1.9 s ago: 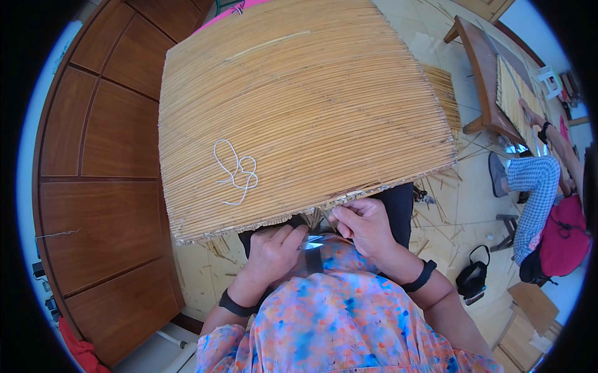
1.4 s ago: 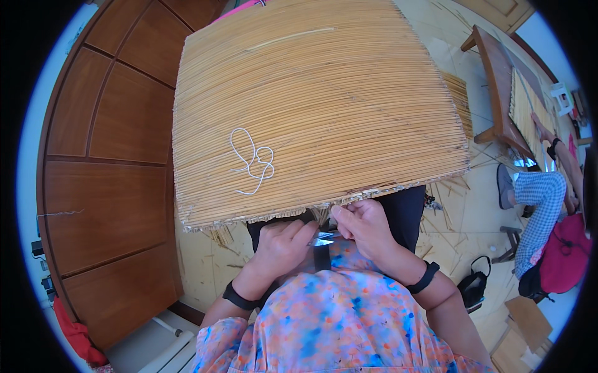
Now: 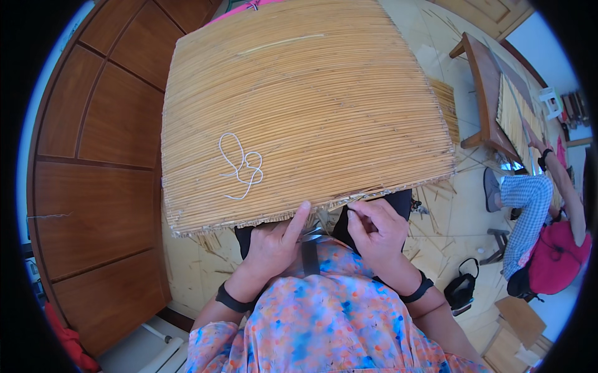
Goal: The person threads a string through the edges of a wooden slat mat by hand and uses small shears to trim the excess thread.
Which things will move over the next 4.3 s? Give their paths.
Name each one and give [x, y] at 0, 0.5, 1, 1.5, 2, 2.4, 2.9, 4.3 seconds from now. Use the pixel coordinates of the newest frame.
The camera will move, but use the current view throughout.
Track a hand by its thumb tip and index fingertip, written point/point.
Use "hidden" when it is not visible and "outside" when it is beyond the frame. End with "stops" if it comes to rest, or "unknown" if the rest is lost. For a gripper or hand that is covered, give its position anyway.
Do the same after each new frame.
small metal shears: [309, 233] [309, 232] [311, 233] [340, 231] [320, 227] [334, 220] [329, 216] [327, 234]
thin binding string: [345, 207] [338, 205] [324, 227] hidden hidden hidden hidden hidden
left hand: [293, 230]/[306, 202] [296, 229]/[308, 202] [295, 230]/[308, 200] [322, 223]/[332, 208] [313, 220]/[317, 213] [327, 224]/[326, 211] [327, 226]/[318, 216] [320, 236]/[318, 230]
right hand: [349, 216]/[351, 209] [346, 206]/[350, 203] [330, 233]/[335, 232] [354, 220]/[363, 224] [353, 219]/[354, 215] [346, 209]/[339, 212] [360, 194]/[353, 209] [359, 195]/[353, 214]

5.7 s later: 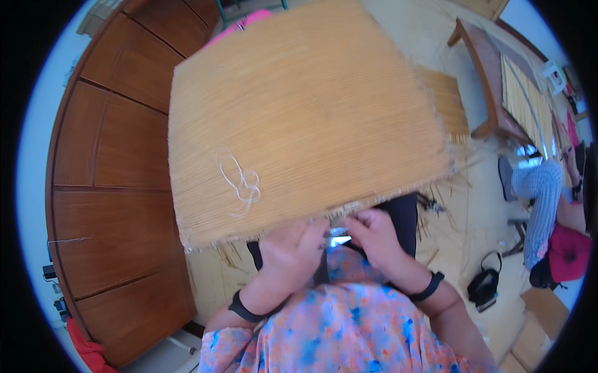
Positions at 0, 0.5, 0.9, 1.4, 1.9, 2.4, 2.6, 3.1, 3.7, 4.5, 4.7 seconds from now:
small metal shears: [334, 238] [343, 226] [343, 247] [319, 252] [327, 247] [324, 247] [326, 246] [346, 238] [341, 237] [342, 218] [345, 213]
thin binding string: hidden hidden hidden [331, 230] [346, 216] [336, 228] hidden hidden hidden hidden hidden
left hand: [320, 236]/[323, 224] [325, 223]/[329, 215] [327, 236]/[330, 231] [309, 249]/[312, 241] [311, 247]/[329, 220] [308, 246]/[319, 223] [312, 243]/[322, 221] [327, 236]/[340, 215] [322, 236]/[336, 214] [339, 229]/[329, 222] [342, 226]/[333, 218]
right hand: [343, 220]/[340, 225] [348, 211]/[345, 224] [347, 212]/[348, 228] [337, 226]/[332, 225] [346, 216]/[344, 218] [343, 228]/[340, 229] [340, 242]/[339, 237] [367, 208]/[364, 213] [368, 204]/[367, 216] stops

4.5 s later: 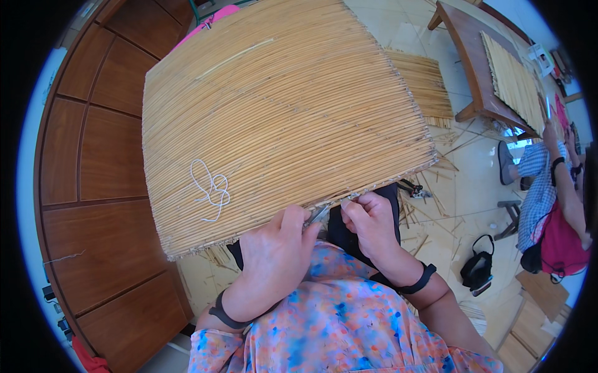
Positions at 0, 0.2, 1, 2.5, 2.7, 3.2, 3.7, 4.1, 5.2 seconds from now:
small metal shears: [315, 217] [318, 212] [314, 214] [323, 214] [321, 215] [322, 221] [288, 232] [294, 238] [318, 252]
left hand: [313, 228]/[302, 222] [317, 224]/[306, 218] [313, 227]/[304, 217] [323, 225]/[311, 216] [322, 224]/[311, 215] [319, 232]/[309, 222] [289, 244]/[276, 233] [300, 248]/[284, 230] [311, 255]/[304, 246]
right hand: [342, 202]/[345, 214] [342, 202]/[343, 215] [342, 202]/[342, 214] [341, 205]/[341, 220] [341, 205]/[341, 220] [340, 210]/[340, 228] [327, 220]/[327, 225] [322, 218]/[320, 221] [331, 217]/[334, 230]

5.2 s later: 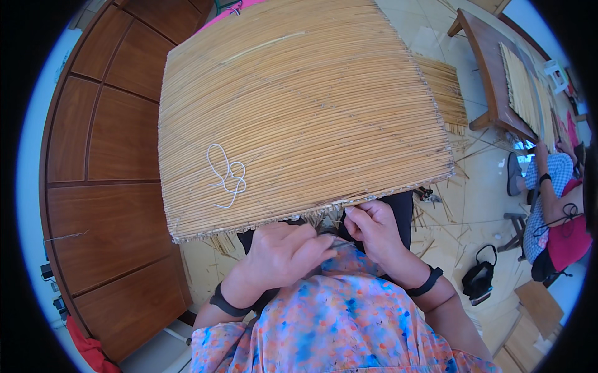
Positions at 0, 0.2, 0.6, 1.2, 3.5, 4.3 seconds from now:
small metal shears: [333, 244] [316, 219] [300, 225] [292, 246] [295, 239] [278, 241]
left hand: [325, 246]/[319, 236] [313, 232]/[306, 218] [296, 228]/[295, 208] [289, 246]/[290, 234] [288, 238]/[293, 229] [280, 238]/[280, 225]
right hand: [347, 210]/[348, 224] [346, 210]/[346, 222] [338, 203]/[337, 211] [337, 212]/[340, 217] [341, 207]/[337, 210] [365, 192]/[355, 179]

